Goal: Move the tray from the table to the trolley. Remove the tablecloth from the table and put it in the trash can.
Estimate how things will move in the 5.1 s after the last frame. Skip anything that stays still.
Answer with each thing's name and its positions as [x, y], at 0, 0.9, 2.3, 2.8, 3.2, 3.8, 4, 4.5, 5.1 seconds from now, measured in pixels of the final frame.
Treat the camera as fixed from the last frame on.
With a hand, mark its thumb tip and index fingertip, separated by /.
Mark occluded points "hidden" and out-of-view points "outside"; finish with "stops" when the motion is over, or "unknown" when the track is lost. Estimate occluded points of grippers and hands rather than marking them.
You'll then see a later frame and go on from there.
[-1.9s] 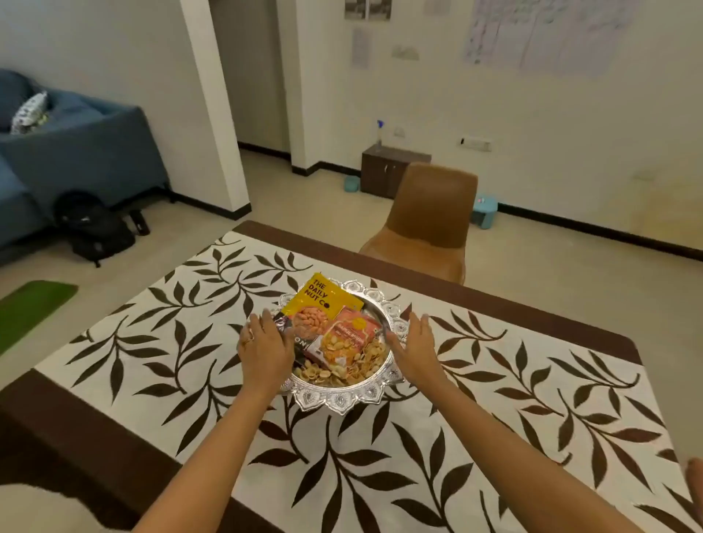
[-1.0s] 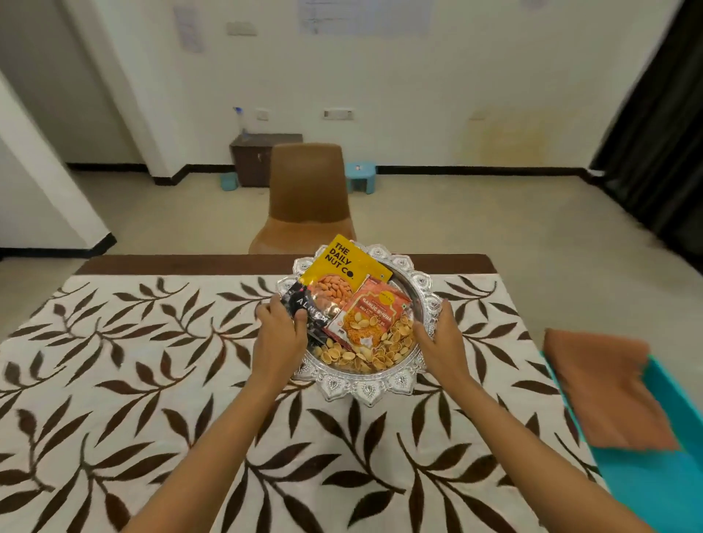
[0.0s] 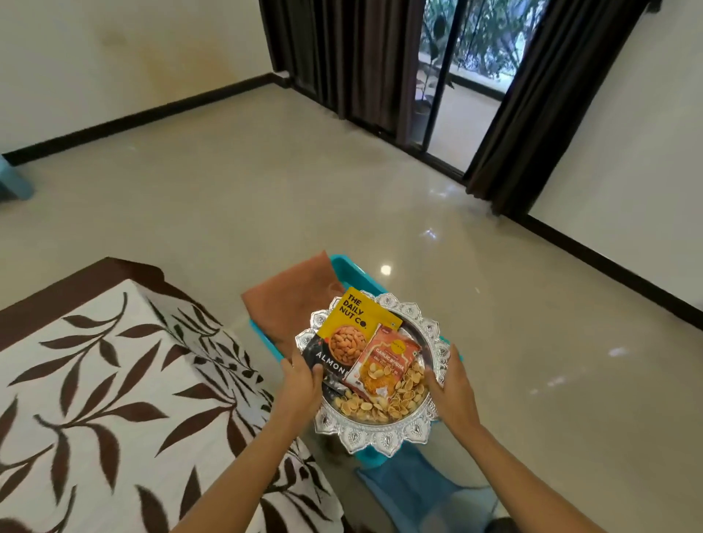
ornate silver tray with snack packets: [373, 370] [389, 378] outside stops
brown and white leaf-patterned tablecloth: [132, 412] [132, 412] outside outside outside outside outside outside outside
left hand: [317, 362]/[304, 355] [323, 379]/[316, 361] outside outside outside outside outside outside outside
right hand: [425, 366]/[441, 348] [399, 383]/[424, 360] outside/[126, 524] outside outside outside outside outside outside

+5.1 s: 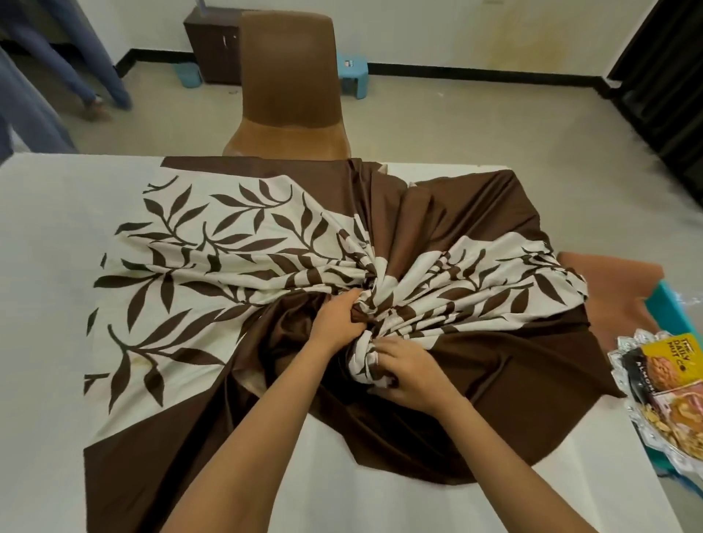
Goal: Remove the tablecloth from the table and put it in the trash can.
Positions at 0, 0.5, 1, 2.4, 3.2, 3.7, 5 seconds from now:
brown and white leaf-patterned tablecloth: [346, 302] [337, 313] [324, 311] [344, 306] [329, 323] [334, 317] [311, 353]
left hand: [365, 323]/[365, 292] [347, 340]/[364, 327] [357, 361]/[379, 350] [346, 326]/[295, 289] [326, 361]/[365, 358] [318, 318]/[252, 319] [323, 356]/[363, 307]
right hand: [370, 384]/[368, 363] [434, 280]/[496, 299] [348, 317]/[342, 276] [365, 328]/[359, 324] [339, 316]/[364, 285] [349, 321]/[370, 284] [347, 308]/[346, 284]

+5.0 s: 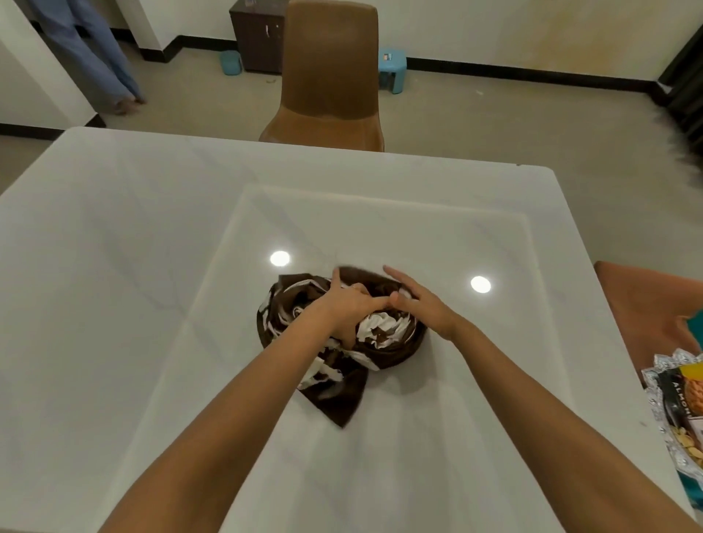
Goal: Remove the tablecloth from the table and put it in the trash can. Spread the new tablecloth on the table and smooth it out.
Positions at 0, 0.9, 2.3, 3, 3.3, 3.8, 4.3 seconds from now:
ornate silver tray with snack packets: [681, 415] [681, 415] [681, 415] [681, 415] [681, 415] outside outside
brown and white leaf-patterned tablecloth: [343, 335] [392, 316] outside outside outside outside hidden
left hand: [353, 340]/[396, 296] [377, 309]/[354, 303] outside outside outside outside [670, 320]/[634, 313]
right hand: [381, 295]/[380, 272] [420, 346]/[420, 326] outside outside outside outside outside

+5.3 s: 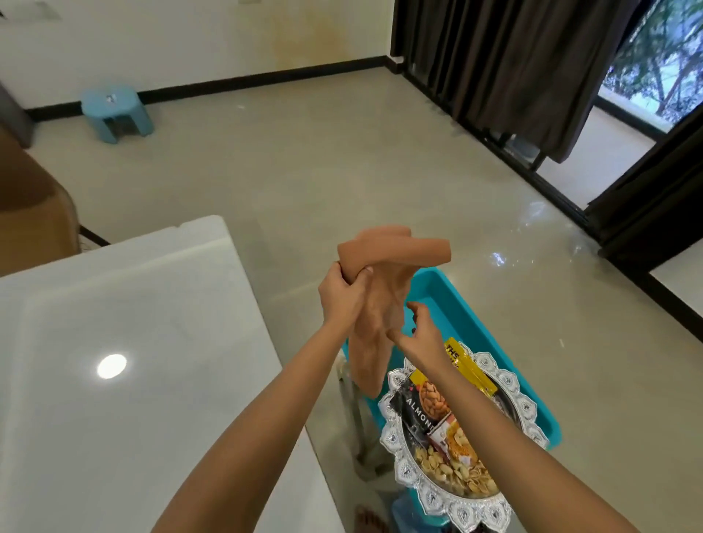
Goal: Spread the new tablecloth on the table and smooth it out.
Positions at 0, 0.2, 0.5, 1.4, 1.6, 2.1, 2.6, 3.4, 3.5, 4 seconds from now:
rust-orange tablecloth: [380, 291] [342, 296] outside outside outside outside outside outside outside outside
left hand: [364, 266]/[353, 271] [301, 252]/[289, 258] unknown
right hand: [381, 329]/[403, 302] [329, 343]/[367, 291] outside/[57, 388] outside outside outside outside outside outside outside/[6, 517]

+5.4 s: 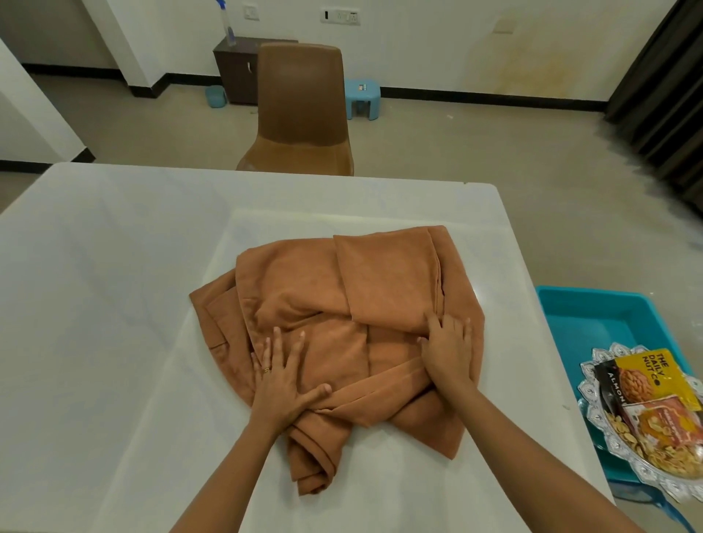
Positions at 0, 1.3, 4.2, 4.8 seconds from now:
rust-orange tablecloth: [351, 335] [376, 342] [325, 359] [325, 355]
left hand: [332, 388]/[299, 332] [371, 312]/[363, 283] [202, 373]/[153, 343] [185, 322]/[155, 299]
right hand: [429, 339]/[430, 322] [429, 320]/[438, 305] [345, 288]/[353, 260] [267, 302]/[261, 274]

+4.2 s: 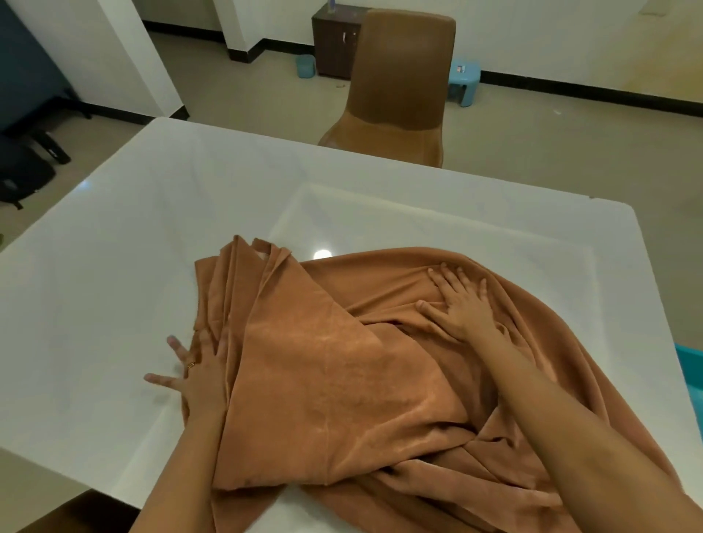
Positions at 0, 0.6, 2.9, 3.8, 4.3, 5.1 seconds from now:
rust-orange tablecloth: [390, 379] [394, 378] [364, 330] [387, 354] [386, 368] [399, 360]
left hand: [259, 364]/[217, 323] [254, 312]/[227, 279] [326, 325]/[311, 287] [316, 319]/[307, 292] [287, 335]/[253, 303] [332, 355]/[300, 317]
right hand: [425, 301]/[436, 270] [336, 301]/[334, 268] [428, 320]/[444, 285] [521, 457]/[517, 392] [329, 503]/[342, 432] [381, 489]/[375, 437]

